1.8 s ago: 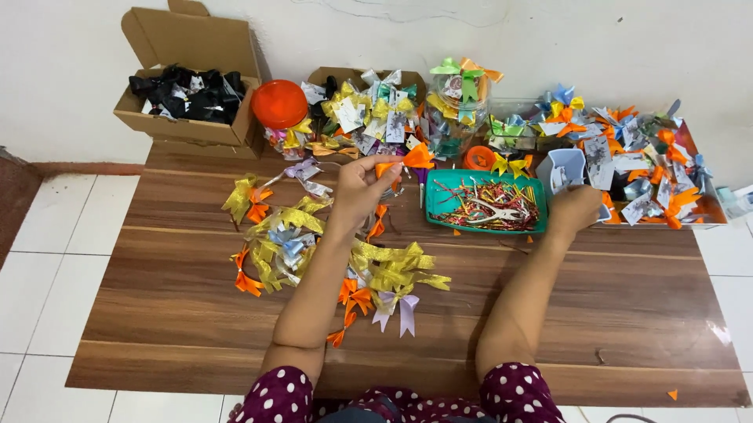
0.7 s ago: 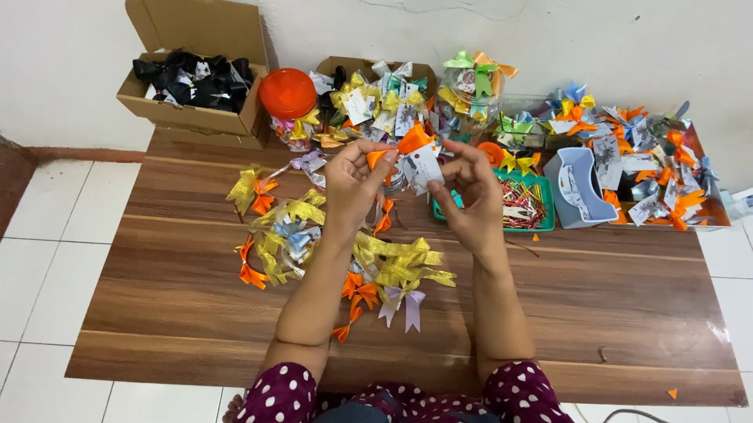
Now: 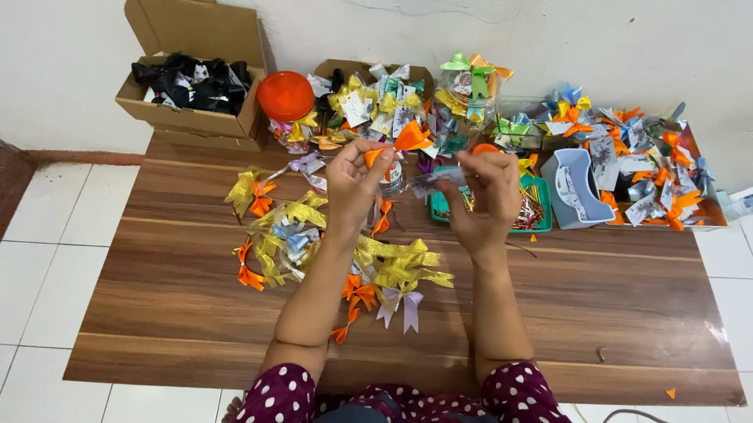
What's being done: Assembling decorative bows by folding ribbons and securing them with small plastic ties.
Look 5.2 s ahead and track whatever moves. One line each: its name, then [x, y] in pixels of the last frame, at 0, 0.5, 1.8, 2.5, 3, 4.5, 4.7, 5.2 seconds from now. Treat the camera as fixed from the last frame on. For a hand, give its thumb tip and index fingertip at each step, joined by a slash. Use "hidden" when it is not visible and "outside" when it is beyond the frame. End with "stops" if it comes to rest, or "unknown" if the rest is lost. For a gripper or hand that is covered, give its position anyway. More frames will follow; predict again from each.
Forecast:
orange ribbon bow: [397, 146] [403, 150] [438, 168] [425, 165] [423, 186] [431, 181] [441, 181] [443, 181]
small printed paper tag: [438, 181] [422, 176] [437, 184] [425, 190] [440, 209] [404, 186] [414, 190] [439, 199]
left hand: [389, 150]/[388, 147] [395, 157]/[395, 150] [430, 182]/[427, 167] [421, 173]/[413, 163] [438, 193]/[434, 182] [442, 186]/[439, 180] [438, 189]/[440, 181] [434, 190]/[433, 176]
right hand: [443, 175]/[458, 153] [433, 175]/[439, 164] [446, 172]/[438, 158] [437, 170]/[434, 170] [439, 177]/[442, 186] [451, 171]/[451, 179] [450, 171]/[454, 183] [441, 187]/[449, 153]

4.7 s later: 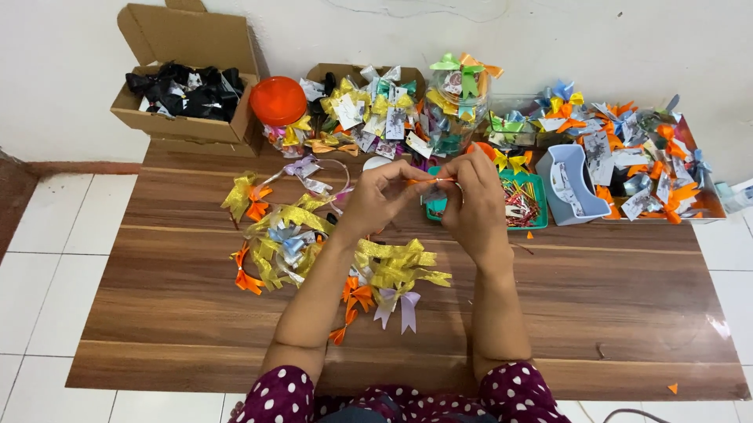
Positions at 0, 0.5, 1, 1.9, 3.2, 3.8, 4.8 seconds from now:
orange ribbon bow: [431, 181] [432, 181] [426, 183] [415, 172] [416, 168] [426, 169] [416, 167]
small printed paper tag: [405, 190] [429, 198] [423, 210] [428, 198] [426, 195] [427, 194] [420, 189]
left hand: [428, 189]/[430, 181] [425, 190]/[423, 176] [430, 194]/[430, 181] [426, 176]/[419, 169] [427, 178]/[418, 165] [425, 174]/[422, 172] [415, 168]/[415, 170]
right hand: [439, 171]/[444, 182] [431, 187]/[437, 153] [442, 179]/[444, 172] [441, 181]/[457, 154] [425, 171]/[429, 167] [424, 176]/[430, 164] [427, 166]/[427, 163]

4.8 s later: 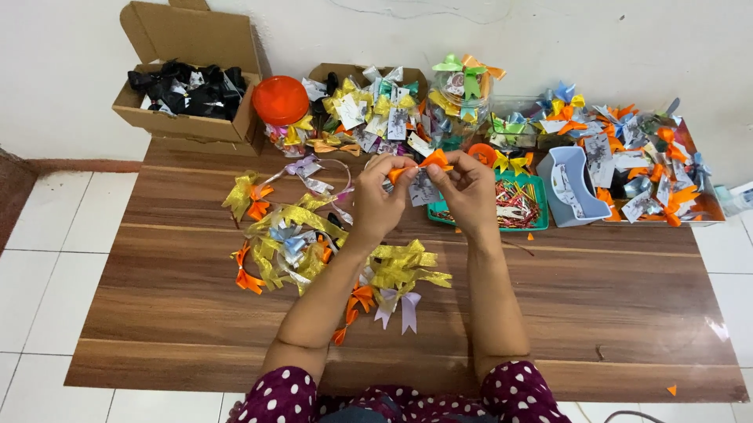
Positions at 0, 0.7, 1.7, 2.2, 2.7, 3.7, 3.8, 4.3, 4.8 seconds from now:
orange ribbon bow: [420, 166] [425, 164] [399, 149] [394, 148] [377, 115] [336, 118] stops
small printed paper tag: [422, 188] [423, 186] [403, 173] [402, 170] [386, 132] hidden hidden hidden hidden
orange ribbon bow: hidden [379, 220] [379, 220] [379, 220] [379, 220] [374, 223] [372, 220] [395, 176] [393, 200]
left hand: [417, 167]/[418, 169] [418, 169]/[415, 159] [396, 150]/[391, 149] [395, 152]/[388, 147] [320, 134]/[311, 118] [348, 143]/[348, 131] [351, 144]/[352, 134] [415, 191]/[408, 160] [398, 189]/[396, 177]
right hand: [429, 166]/[430, 162] [427, 168]/[434, 147] [420, 178]/[437, 133] [421, 174]/[440, 130] [395, 145]/[414, 115] [386, 216]/[381, 210] [387, 215]/[381, 210] [418, 190]/[417, 174] [417, 212]/[419, 185]

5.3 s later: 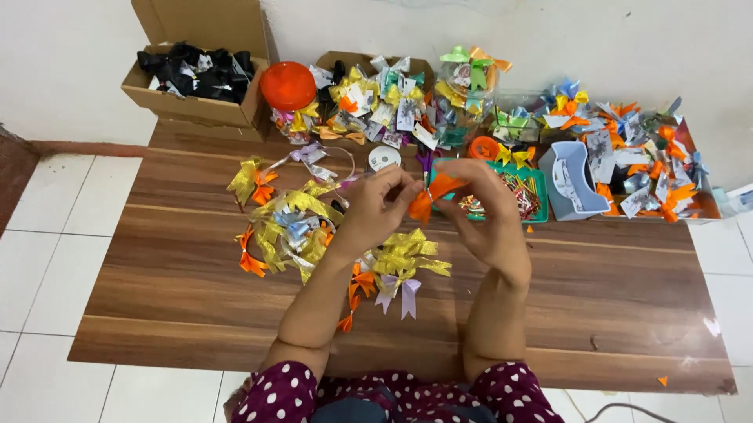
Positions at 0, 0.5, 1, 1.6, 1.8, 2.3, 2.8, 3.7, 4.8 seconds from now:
orange ribbon bow: [429, 195] [431, 193] [424, 187] [432, 190] [427, 186] [425, 187] [452, 186] stops
left hand: [424, 185]/[420, 198] [435, 208]/[436, 187] [426, 199]/[429, 186] [426, 194]/[427, 184] [424, 189]/[426, 178] [430, 190]/[431, 180] [445, 205]/[442, 183] [436, 189]/[430, 177] [441, 198]/[439, 185]
right hand: [434, 197]/[435, 166] [444, 191]/[448, 200] [437, 188]/[427, 193] [452, 187]/[441, 211] [453, 187]/[449, 212] [441, 193]/[430, 194] [465, 181]/[464, 169] [449, 195]/[455, 162] [449, 187]/[464, 158]

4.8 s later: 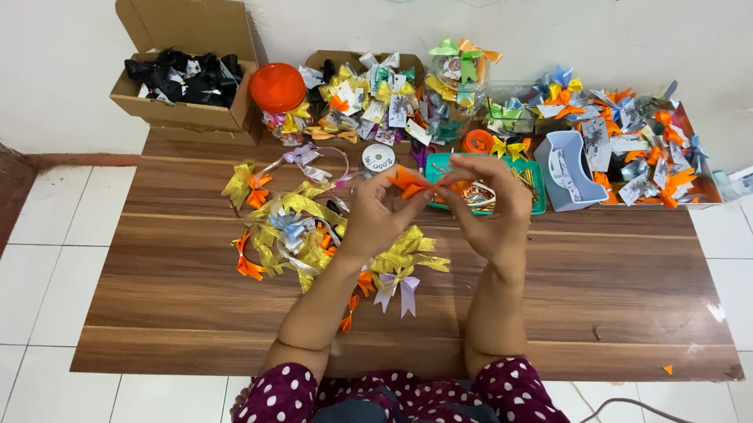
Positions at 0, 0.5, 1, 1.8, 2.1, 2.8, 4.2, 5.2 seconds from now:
orange ribbon bow: [426, 186] [431, 199] [431, 202] [420, 181] [420, 181] [422, 194] [464, 171] [443, 184]
left hand: [431, 196]/[428, 183] [430, 205]/[433, 193] [434, 213]/[433, 197] [430, 190]/[425, 177] [426, 191]/[421, 177] [425, 198]/[417, 189] [438, 198]/[411, 142] [409, 182]/[417, 164]
right hand: [438, 185]/[451, 155] [444, 184]/[447, 172] [448, 184]/[453, 180] [439, 188]/[443, 181] [470, 176]/[452, 169] [435, 210]/[436, 187] [468, 168]/[475, 162] [475, 211]/[474, 191]

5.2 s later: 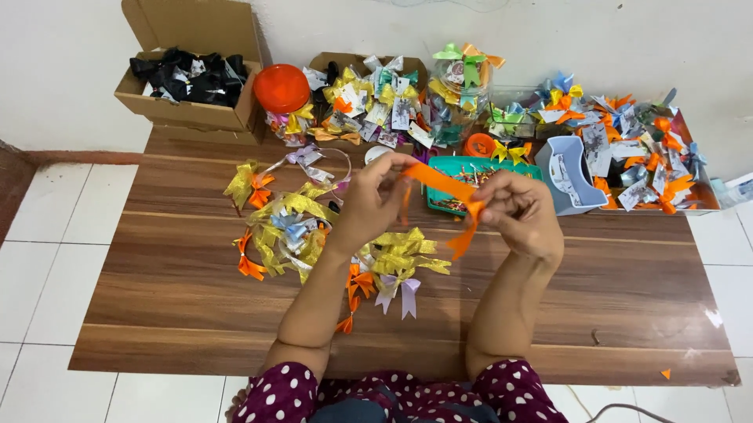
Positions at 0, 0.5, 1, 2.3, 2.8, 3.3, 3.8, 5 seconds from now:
orange ribbon bow: [447, 186] [458, 188] [439, 161] [433, 163] [438, 166] [444, 179] [440, 190] [439, 194]
left hand: [414, 182]/[422, 165] [428, 192]/[425, 178] [440, 192]/[423, 167] [432, 195]/[423, 169] [438, 193]/[434, 179] [439, 195]/[433, 183] [445, 200]/[437, 183] [435, 199]/[433, 186]
right hand: [478, 213]/[478, 192] [477, 190]/[484, 145] [462, 163]/[467, 166] [441, 181]/[451, 173] [451, 191]/[457, 185] [451, 187]/[449, 191] [457, 179]/[441, 177] [447, 199]/[445, 186]

